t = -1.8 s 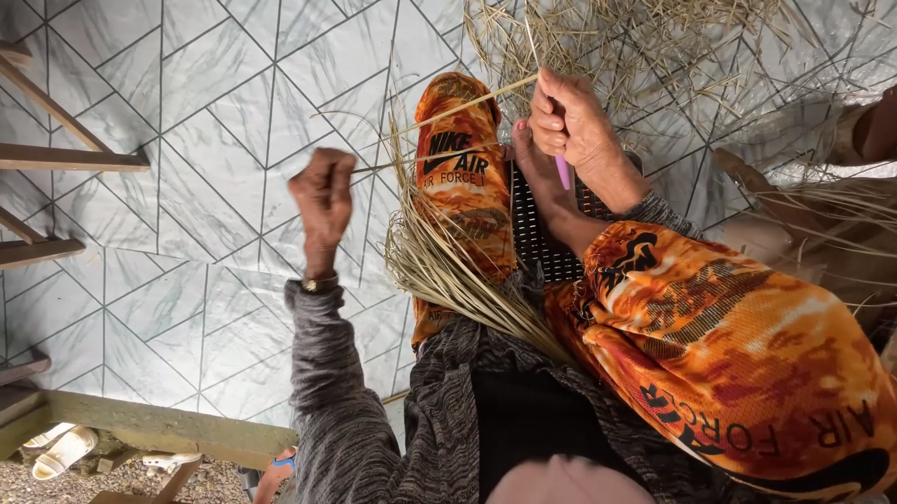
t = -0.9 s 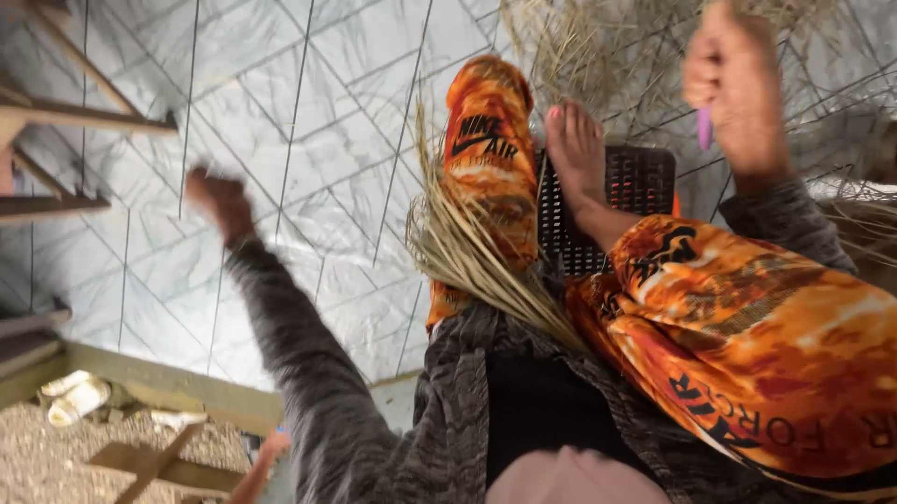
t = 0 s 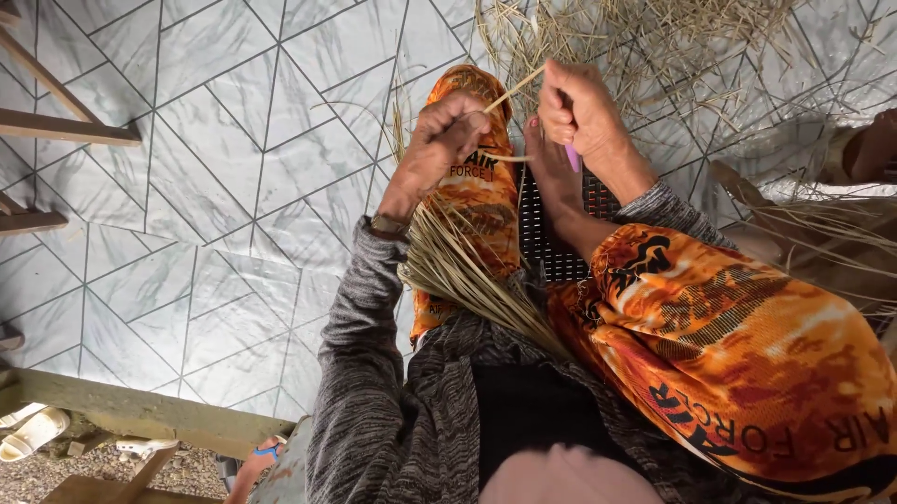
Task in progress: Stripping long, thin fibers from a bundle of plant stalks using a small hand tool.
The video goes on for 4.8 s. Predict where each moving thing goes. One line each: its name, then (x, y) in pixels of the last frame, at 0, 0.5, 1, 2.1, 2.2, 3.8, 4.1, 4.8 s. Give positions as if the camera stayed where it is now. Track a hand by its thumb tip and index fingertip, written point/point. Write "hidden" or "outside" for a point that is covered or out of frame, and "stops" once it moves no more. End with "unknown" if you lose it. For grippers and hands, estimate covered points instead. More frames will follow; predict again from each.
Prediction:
small knife with purple handle: (558, 112) (624, 66) (687, 70) (564, 75) (539, 77) hidden hidden hidden
long thin pale plant strip: (505, 97) (458, 59) (428, 66) (510, 52) (509, 56) (432, 122) (598, 89) (573, 316)
left hand: (483, 116)/(486, 127) (275, 128)/(265, 119) (162, 130)/(146, 130) (472, 57)/(474, 45) (491, 64)/(490, 60) (394, 128)/(405, 138) (377, 175)/(395, 178) (401, 270)/(403, 276)
right hand: (554, 72)/(559, 110) (527, 141)/(535, 109) (514, 143)/(537, 112) (565, 48)/(557, 83) (530, 63)/(537, 84) unknown

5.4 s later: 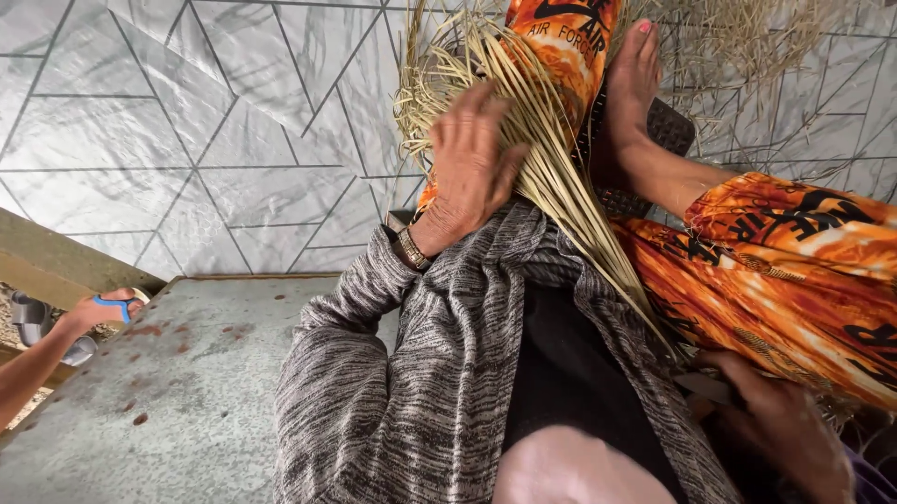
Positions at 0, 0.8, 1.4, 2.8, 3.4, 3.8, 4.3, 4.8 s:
small knife with purple handle: hidden hidden (591, 98) (610, 70) (618, 61) (621, 58) (624, 54) (627, 50)
bundle of dried plant strips: (535, 151) (537, 153) (532, 146) (536, 128) (540, 135) (539, 138) (544, 150) (542, 149)
long thin pale plant strip: hidden hidden hidden hidden hidden (554, 45) (569, 44) (575, 47)
left hand: (535, 143)/(509, 96) (575, 173)/(579, 138) (573, 174)/(581, 131) (581, 145)/(580, 99) (577, 121)/(573, 83) (578, 119)/(573, 74) (569, 101)/(568, 68) (576, 50)/(574, 52)
right hand: (725, 418)/(710, 360) (605, 108)/(592, 114) (563, 102)/(581, 116) (589, 72)/(587, 92) (584, 76)/(586, 66) (563, 77)/(576, 75) (580, 68)/(594, 76) (579, 74)/(588, 74)

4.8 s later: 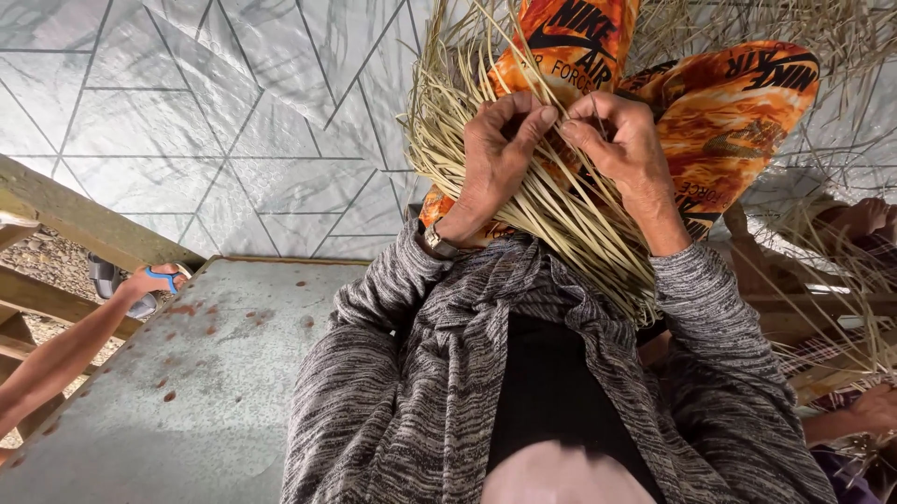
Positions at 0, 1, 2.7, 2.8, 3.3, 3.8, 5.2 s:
small knife with purple handle: (612, 109) (619, 104) hidden hidden hidden (711, 117) (659, 212)
bundle of dried plant strips: (535, 193) (527, 192) (538, 193) (546, 193) (574, 149) (575, 139) (538, 192)
long thin pale plant strip: (555, 109) (587, 61) hidden hidden outside (692, 51) (637, 119)
left hand: (553, 117)/(552, 116) (589, 142)/(581, 86) (561, 224)/(559, 200) (568, 217)/(572, 206) (588, 156)/(654, 97) (641, 125)/(632, 122) (551, 101)/(546, 110)
right hand: (563, 132)/(572, 133) (595, 94)/(596, 107) unknown

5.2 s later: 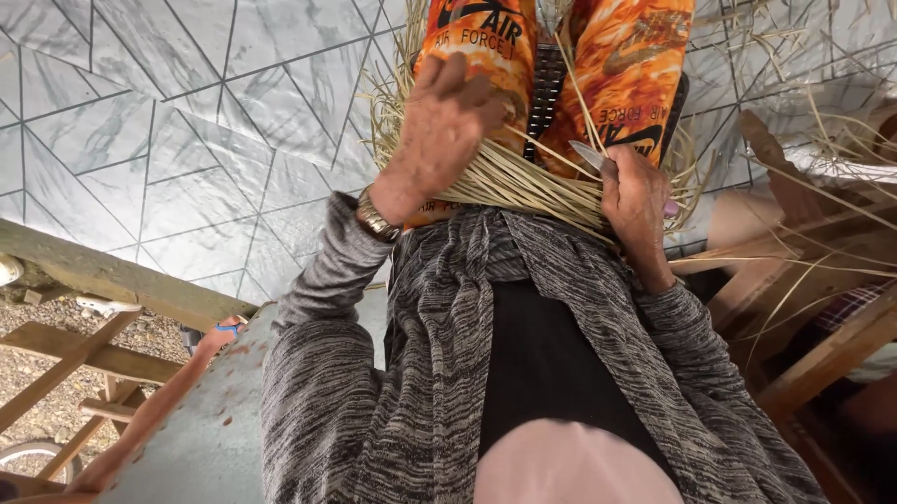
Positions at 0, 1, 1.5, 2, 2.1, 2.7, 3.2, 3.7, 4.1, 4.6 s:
small knife with purple handle: (624, 175) (634, 145) (629, 141) (648, 121) (662, 112) (673, 80) (645, 60) (655, 41) (669, 67) (728, 53)
long thin pale plant strip: (577, 91) (613, 68) (602, 53) (620, 55) (635, 39) outside outside (598, 1) (609, 41) outside
left hand: (482, 98)/(478, 107) (538, 52)/(541, 53) (560, 92)/(583, 74) (564, 109)/(570, 97) (560, 105)/(571, 102) (599, 17)/(609, 5) (592, 1)/outside outside/(616, 13) outside/(487, 18) outside
right hand: (608, 167)/(609, 165) (616, 143)/(620, 151) (611, 136)/(609, 145) (622, 115)/(619, 114) (632, 96)/(626, 102) (633, 81)/(668, 52) (627, 66)/(643, 88) (668, 11)/(627, 17) (696, 40)/(672, 86) (764, 11)/(717, 70)

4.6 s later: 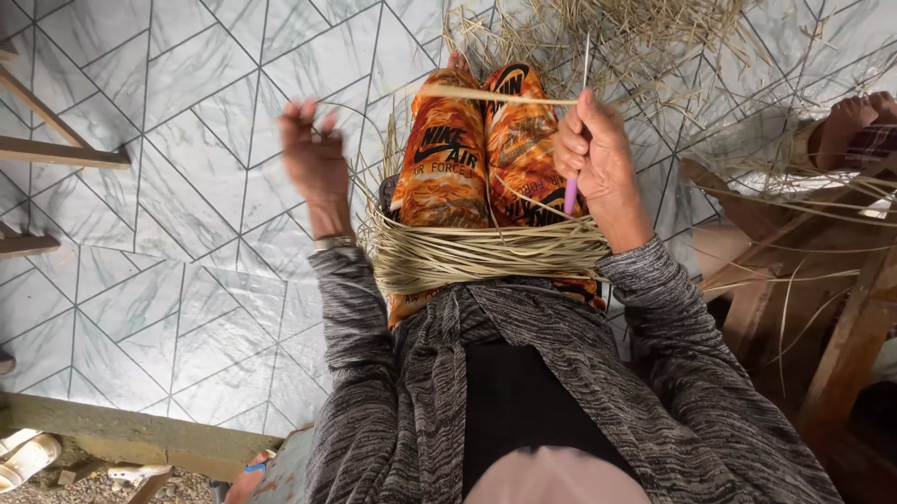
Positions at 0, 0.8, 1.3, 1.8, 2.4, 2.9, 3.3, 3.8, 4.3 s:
small knife with purple handle: (579, 123) (557, 109) (604, 130) (814, 209) (594, 94) (630, 72) (600, 93) (609, 92) (632, 73)
long thin pale plant strip: (469, 94) (496, 78) (508, 97) (365, 117) outside (582, 64) (579, 57) (588, 75) (605, 95)
left hand: (289, 120)/(304, 123) (502, 71)/(516, 80) (385, 60)/(390, 76) (176, 101)/(160, 93) outside (554, 86)/(561, 101) (545, 100)/(557, 100) (567, 129)/(578, 134) (575, 178)/(582, 185)
right hand: (587, 94)/(578, 135) (566, 76)/(553, 112) (627, 95)/(608, 137) (835, 155)/(821, 172) (551, 68)/(570, 40) (612, 46)/(584, 48) (570, 80)/(570, 86) (586, 87)/(590, 87) (623, 58)/(629, 61)

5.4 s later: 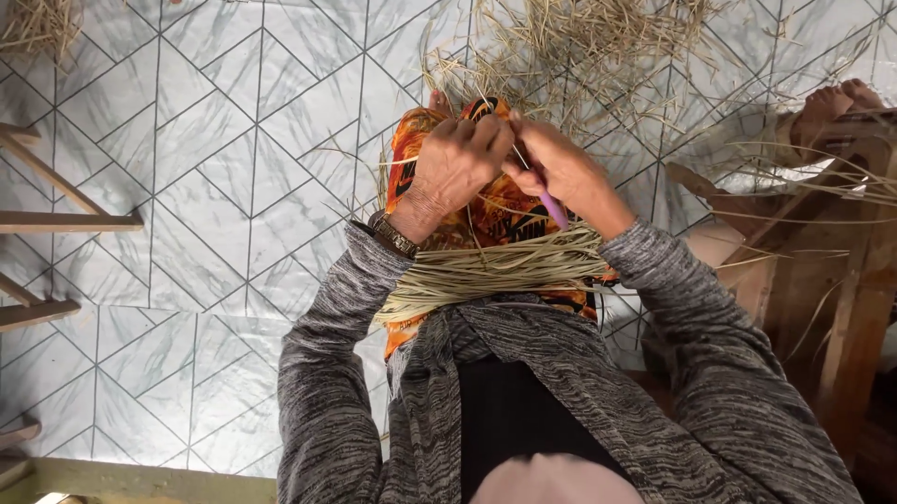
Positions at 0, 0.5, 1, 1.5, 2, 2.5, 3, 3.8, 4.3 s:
small knife with purple handle: (530, 168) (524, 138) (603, 107) (636, 116) (524, 144) (507, 140) (549, 119) (663, 125) (590, 106)
long thin pale plant strip: (498, 140) (493, 128) (466, 117) (420, 135) (327, 63) (489, 120) (468, 124) (441, 117) hidden
left hand: (504, 131)/(502, 127) (469, 139)/(473, 128) (305, 160)/(305, 162) (184, 179)/(198, 187) (372, 108)/(389, 106) (482, 120)/(498, 137) (395, 159)/(402, 157) (210, 174)/(199, 171) (350, 108)/(364, 117)
right hand: (514, 102)/(503, 146) (516, 105)/(530, 146) (611, 81)/(611, 126) (655, 70)/(649, 116) (504, 125)/(508, 151) (502, 113)/(517, 152) (563, 89)/(559, 138) (698, 73)/(680, 111) (604, 67)/(585, 88)

